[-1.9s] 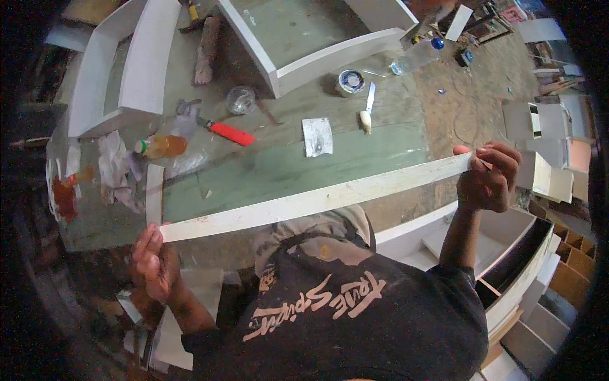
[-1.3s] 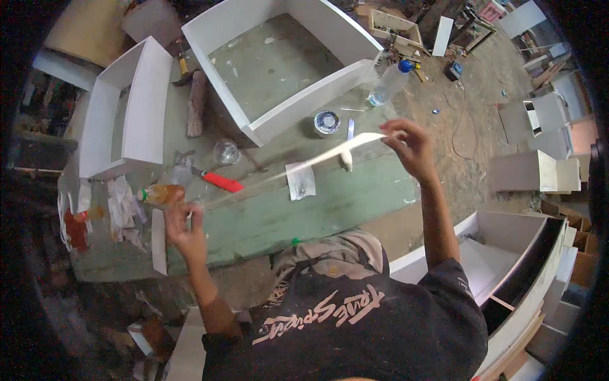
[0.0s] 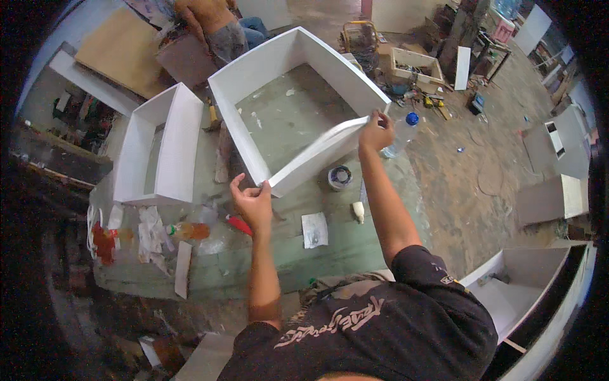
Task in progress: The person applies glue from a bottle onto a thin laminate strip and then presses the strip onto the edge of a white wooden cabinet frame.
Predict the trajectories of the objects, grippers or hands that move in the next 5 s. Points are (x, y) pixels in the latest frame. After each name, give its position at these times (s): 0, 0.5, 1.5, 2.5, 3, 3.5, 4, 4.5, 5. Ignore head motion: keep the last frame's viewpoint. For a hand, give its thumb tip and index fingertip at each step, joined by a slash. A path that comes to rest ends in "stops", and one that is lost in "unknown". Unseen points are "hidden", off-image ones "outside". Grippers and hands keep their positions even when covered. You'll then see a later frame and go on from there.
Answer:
long thin white laminate strip: (319, 144) (321, 143) (323, 138) (350, 255) (335, 271) (316, 264) (310, 267) (279, 274) (279, 274)
left hand: (268, 183)/(244, 174) (279, 182)/(270, 157) (302, 164)/(298, 147) (368, 284)/(351, 239) (330, 284)/(330, 267) (316, 277)/(309, 259) (293, 280)/(285, 264) (321, 283)/(317, 245) (271, 266)/(281, 215)
right hand: (375, 112)/(378, 115) (375, 108)/(379, 115) (369, 112)/(375, 115) (405, 222)/(398, 221) (416, 235)/(412, 235) (383, 244)/(387, 249) (370, 248)/(369, 248) (327, 269)/(334, 240) (300, 274)/(292, 227)

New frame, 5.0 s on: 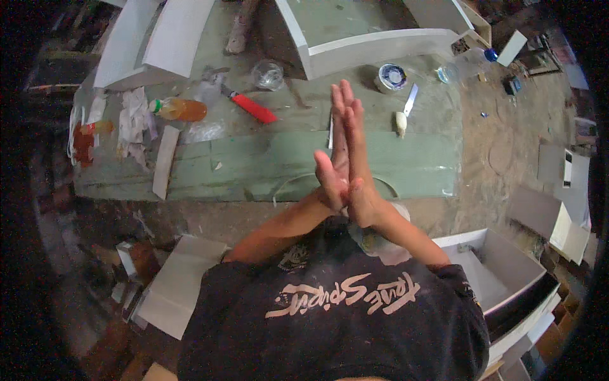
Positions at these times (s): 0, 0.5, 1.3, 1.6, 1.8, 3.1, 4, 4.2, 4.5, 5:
bottle of amber glue with green cap: (181, 110) (181, 110) (181, 110) (181, 110) (181, 110) (355, 193) (274, 188) (266, 176) (264, 194) (269, 183)
left hand: (315, 158)/(338, 88) (333, 215)/(328, 171) (257, 186)/(269, 171) (264, 189)/(268, 172) (258, 183)/(257, 166) (258, 178)/(246, 158) (265, 176)/(254, 158) stops
right hand: (355, 181)/(350, 108) (405, 131)/(414, 103) (389, 184)/(382, 166) (395, 175)/(391, 157) (374, 154)/(370, 143) (347, 187)/(399, 168) (259, 194)/(279, 171) (291, 185)/(326, 163) (265, 197)/(288, 171) (284, 195)/(301, 167)

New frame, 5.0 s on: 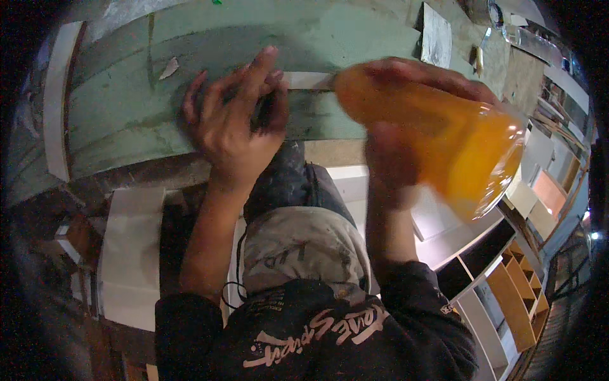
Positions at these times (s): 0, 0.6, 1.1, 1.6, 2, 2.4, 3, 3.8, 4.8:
long thin white laminate strip: (324, 81) (324, 81) (324, 81) (324, 81) (324, 81) (324, 81) (360, 104) (375, 88) (335, 90)
bottle of amber glue with green cap: (433, 133) (486, 135) (499, 136) (455, 155) (512, 146) (497, 132) (478, 138) (512, 166) (451, 156)
left hand: (279, 87)/(275, 51) (274, 82)/(274, 54) (264, 84)/(260, 63) (257, 87)/(251, 65) (254, 87)/(252, 67) (246, 89)/(239, 71) (249, 86)/(244, 68) (238, 89)/(234, 76) (241, 81)/(246, 70)
right hand: (405, 153)/(462, 102) (483, 133)/(503, 107) (498, 139)/(514, 118) (427, 136)/(503, 105) (513, 150)/(517, 125) (500, 146)/(502, 114) (457, 138)/(474, 101) (528, 199)/(526, 175) (448, 140)/(459, 109)

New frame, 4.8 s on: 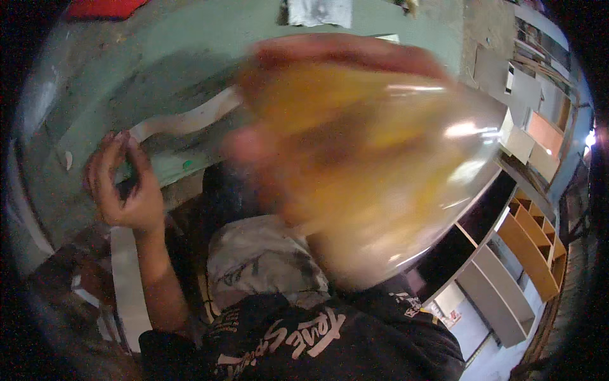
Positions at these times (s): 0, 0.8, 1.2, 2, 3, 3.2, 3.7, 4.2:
long thin white laminate strip: (219, 105) (263, 59) stops
bottle of amber glue with green cap: (366, 157) (454, 100) (465, 104) (268, 144) (192, 178) (268, 134) (268, 129) (313, 97)
left hand: (123, 141)/(118, 133) (123, 147)/(117, 143) (125, 146)/(117, 140) (88, 171)/(66, 151) (71, 188)/(57, 171) (72, 187)/(58, 170) (71, 189)/(57, 171) (70, 195)/(57, 175)
right hand: (360, 132)/(373, 75) (463, 95)/(483, 80) (470, 104)/(485, 81) (221, 136)/(241, 77) (145, 173)/(136, 131) (201, 141)/(208, 88) (213, 134)/(221, 84) (254, 109)/(268, 62)

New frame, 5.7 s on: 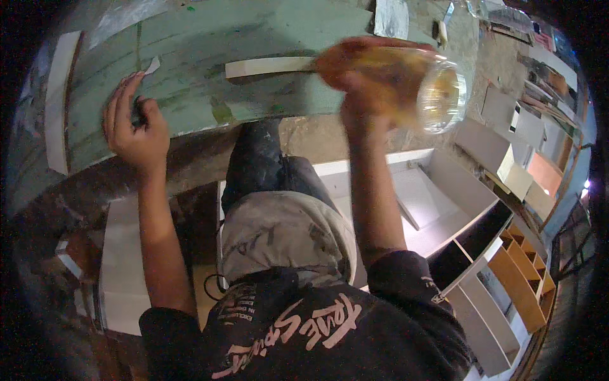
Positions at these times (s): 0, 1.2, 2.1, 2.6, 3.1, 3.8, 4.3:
bottle of amber glue with green cap: (392, 81) (214, 171) (464, 92) (454, 100) (465, 100) (471, 111) (442, 115)
right hand: (338, 76)/(386, 32) (155, 146)/(173, 96) (457, 76)/(484, 87) (449, 92)/(470, 90) (467, 98)/(478, 91) (471, 113)/(490, 107) (438, 101)/(481, 100)

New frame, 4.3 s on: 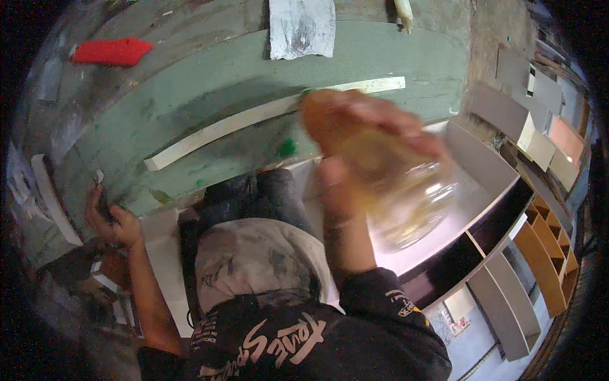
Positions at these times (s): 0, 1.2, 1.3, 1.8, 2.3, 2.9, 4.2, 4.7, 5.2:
bottle of amber glue with green cap: (379, 164) (257, 224) (265, 210) (209, 211) (128, 293) (382, 186) (442, 75) (479, 93) (479, 93)
left hand: (106, 199)/(98, 186) (111, 195)/(105, 179) (110, 195)/(104, 179) (111, 194)/(104, 180) (112, 193)/(106, 178) (113, 191)/(106, 178) (356, 84)/(337, 30) (449, 105)/(419, 50) unknown
right hand: (373, 143)/(456, 123) (240, 176)/(348, 117) (247, 182)/(358, 115) (200, 171)/(237, 96) (146, 209)/(135, 183) (434, 171)/(406, 144) (427, 63)/(412, 52) (435, 107)/(396, 99) unknown

